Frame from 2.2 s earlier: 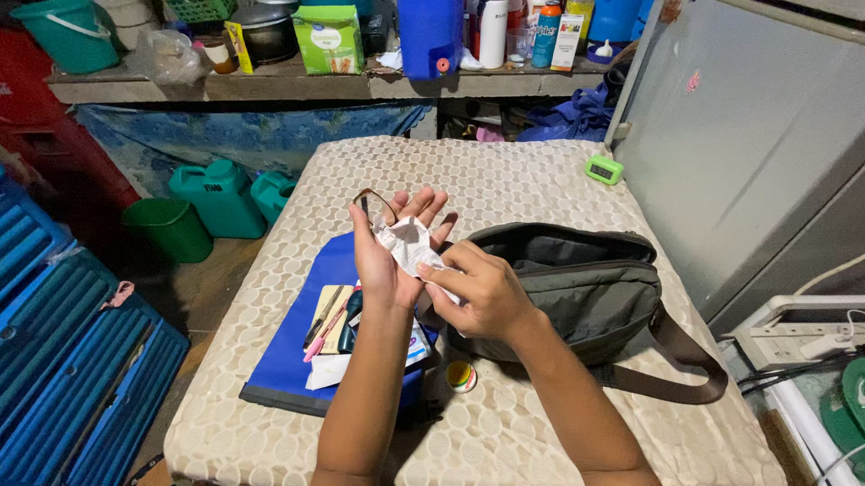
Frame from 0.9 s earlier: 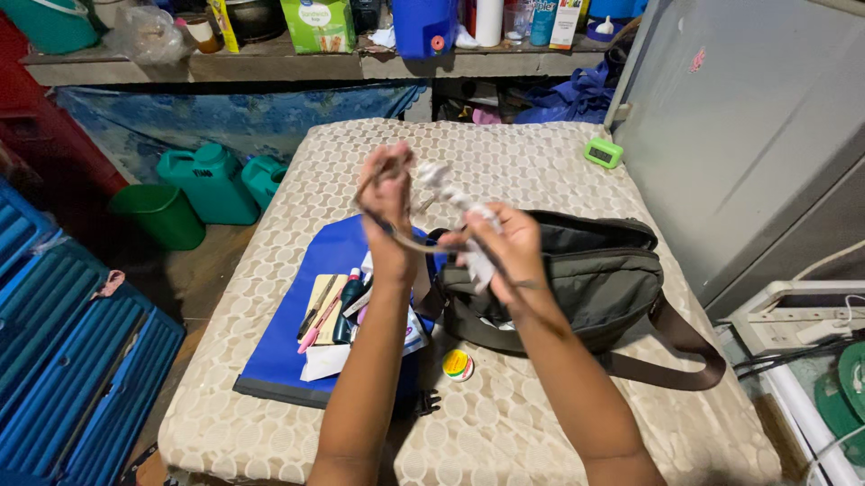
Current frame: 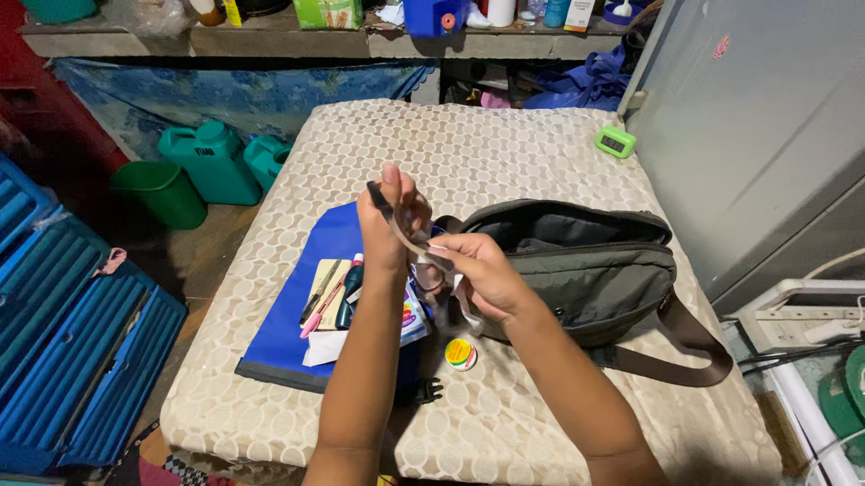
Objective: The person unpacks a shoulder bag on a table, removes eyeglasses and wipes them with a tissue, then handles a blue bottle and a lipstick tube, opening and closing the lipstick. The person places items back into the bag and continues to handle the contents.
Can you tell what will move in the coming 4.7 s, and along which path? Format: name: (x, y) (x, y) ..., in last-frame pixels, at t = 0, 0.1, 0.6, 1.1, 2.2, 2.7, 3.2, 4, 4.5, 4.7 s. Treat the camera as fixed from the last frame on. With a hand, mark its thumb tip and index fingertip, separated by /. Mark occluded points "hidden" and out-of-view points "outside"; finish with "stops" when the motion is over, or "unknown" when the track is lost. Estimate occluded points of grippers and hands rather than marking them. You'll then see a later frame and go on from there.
brown-framed eyeglasses: (416, 250) (413, 248) (411, 259) (400, 257) (461, 227) (452, 216) (461, 225) (420, 250) (417, 279) (404, 263)
crumpled white tissue paper: (461, 297) (457, 298) (444, 295) (463, 311) (495, 245) (474, 262) (468, 276) (491, 307) (469, 316) (500, 332)
left hand: (386, 165)/(404, 202) (392, 166)/(411, 197) (413, 197)/(420, 203) (384, 186)/(398, 204) (461, 220)/(445, 209) (461, 217)/(440, 201) (460, 220)/(455, 226) (400, 195)/(426, 197) (452, 249)/(451, 248) (381, 188)/(401, 208)
right hand: (437, 247)/(423, 254) (434, 254)/(420, 255) (429, 264)/(418, 265) (419, 274)/(426, 291) (488, 200)/(489, 194) (488, 231)/(470, 190) (480, 245)/(485, 223) (493, 270)/(512, 246) (467, 277)/(477, 238) (493, 302)/(499, 254)

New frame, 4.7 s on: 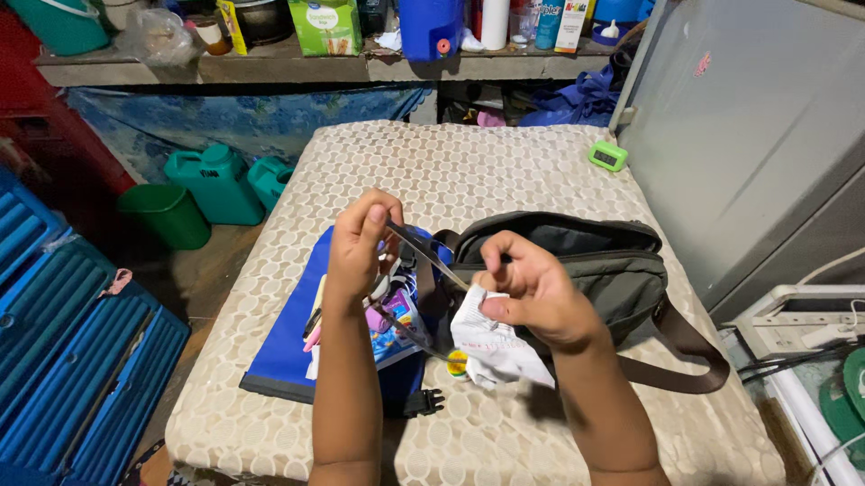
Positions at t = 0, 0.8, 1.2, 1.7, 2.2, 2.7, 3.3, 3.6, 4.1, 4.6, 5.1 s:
brown-framed eyeglasses: (403, 277) (359, 236) (399, 261) (410, 228) (376, 230) (381, 206) (471, 219) (497, 282) (462, 272) (441, 244) (391, 249)
crumpled white tissue paper: (495, 340) (498, 313) (403, 314) (434, 313) (473, 316) (522, 219) (533, 209) (478, 247) (456, 272) (435, 276) (438, 275)
left hand: (381, 206)/(400, 225) (286, 212)/(335, 207) (360, 256)/(380, 227) (398, 249)/(410, 179) (376, 262)/(388, 207) (376, 247)/(376, 196) (486, 286)/(493, 217) (466, 261)/(464, 197) (441, 235)/(456, 221) (431, 218)/(443, 212) (382, 207)/(394, 196)
right hand: (487, 312)/(493, 266) (498, 270)/(488, 255) (413, 283)/(417, 253) (435, 291)/(427, 234) (466, 289)/(446, 236) (547, 202)/(555, 165) (523, 223)/(552, 202) (511, 234)/(526, 222) (479, 254)/(489, 226) (467, 262)/(478, 233) (474, 261)/(484, 240)

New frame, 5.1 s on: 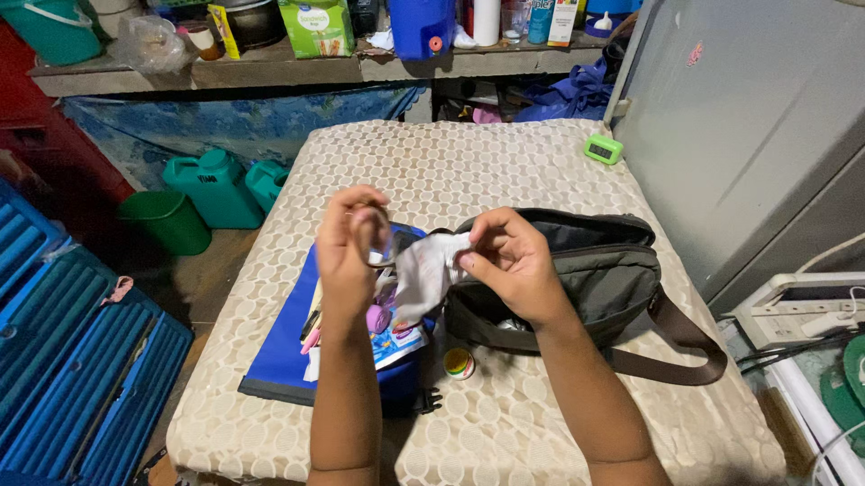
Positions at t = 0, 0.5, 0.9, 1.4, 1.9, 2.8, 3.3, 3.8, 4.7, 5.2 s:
brown-framed eyeglasses: (378, 250) (381, 239) (417, 210) (448, 223) (469, 213) (472, 178) (489, 177) (410, 217) (450, 235) (425, 256)
crumpled white tissue paper: (427, 274) (421, 271) (460, 226) (477, 175) (501, 162) (456, 261) (451, 287) (440, 323) (465, 277) (506, 235)
left hand: (368, 208)/(380, 197) (378, 213)/(372, 198) (380, 224)/(375, 208) (419, 243)/(419, 195) (445, 255)/(449, 204) (434, 249)/(436, 206) (451, 252)/(452, 211) (409, 219)/(440, 222) (463, 263)/(461, 228) (435, 289)/(429, 269)
right hand: (463, 260)/(473, 238) (455, 265)/(460, 247) (476, 238)/(490, 224) (478, 226)/(482, 219) (483, 227)/(485, 222) (468, 269)/(477, 247) (475, 251)/(504, 238) (445, 290)/(472, 263) (461, 262)/(477, 251) (519, 211)/(525, 192)

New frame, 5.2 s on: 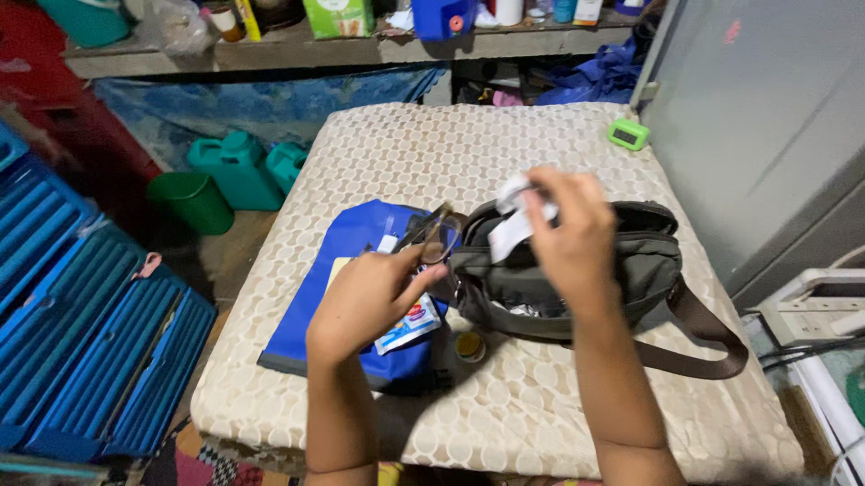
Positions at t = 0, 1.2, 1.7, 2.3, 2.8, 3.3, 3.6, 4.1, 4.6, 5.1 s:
crumpled white tissue paper: (514, 219) (402, 281) (407, 280) (425, 283) (460, 227) (521, 245) hidden hidden hidden hidden
light blue cologne bottle: hidden hidden hidden hidden hidden (532, 260) (565, 226) (553, 215) (501, 233) (480, 227)
left hand: (441, 273)/(435, 253) (372, 272)/(371, 264) (400, 301)/(395, 290) (420, 307)/(418, 295) (430, 245)/(427, 233) (496, 261)/(508, 245) (500, 269)/(486, 269) (541, 271)/(523, 180) (505, 271)/(498, 214) (504, 266)/(442, 158)
right hand: (528, 195)/(534, 174) (417, 273)/(415, 264) (401, 314)/(396, 295) (541, 249)/(531, 235) (519, 281)/(511, 261) (541, 254)/(538, 238) (578, 215)/(578, 196) (569, 200)/(583, 169) (512, 247)/(526, 182) (481, 295)/(517, 174)

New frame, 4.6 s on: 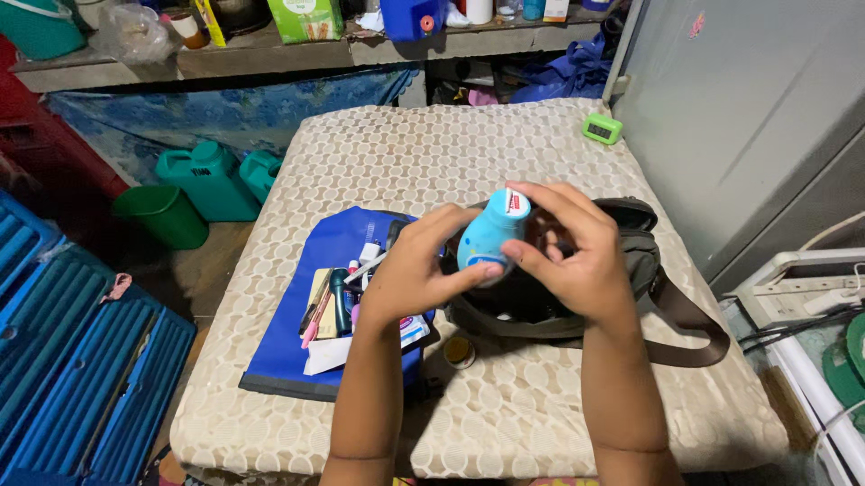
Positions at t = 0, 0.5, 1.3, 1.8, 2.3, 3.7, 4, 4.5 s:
light blue cologne bottle: (492, 236) (470, 231) (485, 265) (480, 251) (471, 243) (479, 229) (473, 234) (470, 245)
left hand: (497, 274)/(488, 217) (496, 270)/(430, 162) (439, 254)/(453, 214) (442, 246)/(444, 207) (488, 259)/(462, 214) (495, 269)/(467, 191) (482, 269)/(466, 208) (481, 275)/(476, 217)
right hand: (503, 250)/(515, 184) (473, 299)/(506, 176) (514, 322)/(500, 226) (491, 299)/(501, 227) (468, 277)/(488, 215) (541, 223)/(543, 198) (526, 231)/(537, 198) (506, 242)/(530, 211)

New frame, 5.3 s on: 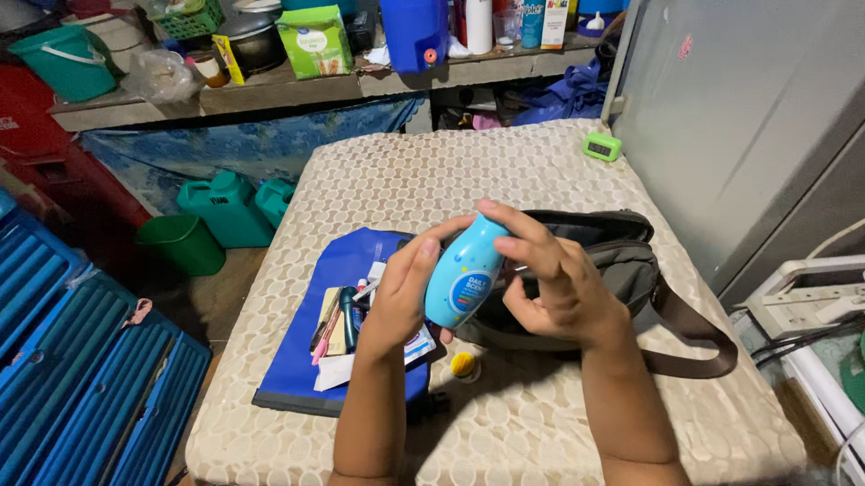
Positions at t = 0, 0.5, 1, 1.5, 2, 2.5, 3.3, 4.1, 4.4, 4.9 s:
light blue cologne bottle: (466, 271) (460, 256) (469, 264) (474, 270) (475, 277) (481, 241) (475, 232) (460, 237) (471, 243) (457, 231)
left hand: (430, 241)/(472, 224) (460, 306)/(462, 213) (494, 349)/(466, 210) (494, 346)/(478, 223) (466, 351)/(482, 241) (470, 277)/(474, 215) (475, 263)/(463, 204) (470, 273)/(439, 204) (479, 281)/(452, 215) (475, 266)/(454, 212)
right hand: (509, 275)/(501, 244) (480, 292)/(524, 218) (493, 283)/(516, 208) (512, 289)/(519, 215) (519, 280)/(527, 207) (529, 251)/(527, 217) (521, 238)/(526, 232) (531, 237)/(531, 222) (533, 219)/(552, 190) (513, 230)/(515, 180)

